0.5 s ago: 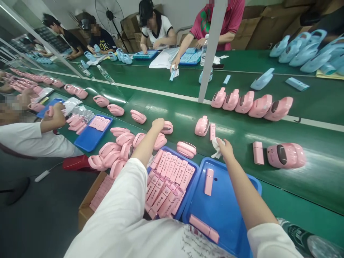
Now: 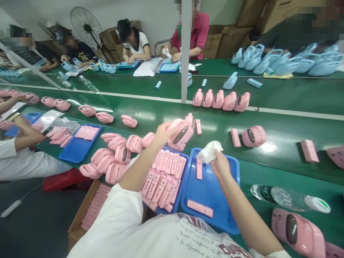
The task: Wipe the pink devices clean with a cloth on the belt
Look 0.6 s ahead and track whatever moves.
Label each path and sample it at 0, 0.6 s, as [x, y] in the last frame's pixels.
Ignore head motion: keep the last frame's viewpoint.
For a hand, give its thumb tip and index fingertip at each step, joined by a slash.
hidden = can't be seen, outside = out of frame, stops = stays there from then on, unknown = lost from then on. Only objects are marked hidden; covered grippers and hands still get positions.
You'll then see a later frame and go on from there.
pink handled device with dark panel: [180, 133] [206, 190]
white wiping cloth: [209, 152] [220, 170]
left hand: [181, 127]/[179, 128] [208, 187]/[209, 176]
right hand: [214, 148]/[211, 148] [221, 176]/[213, 179]

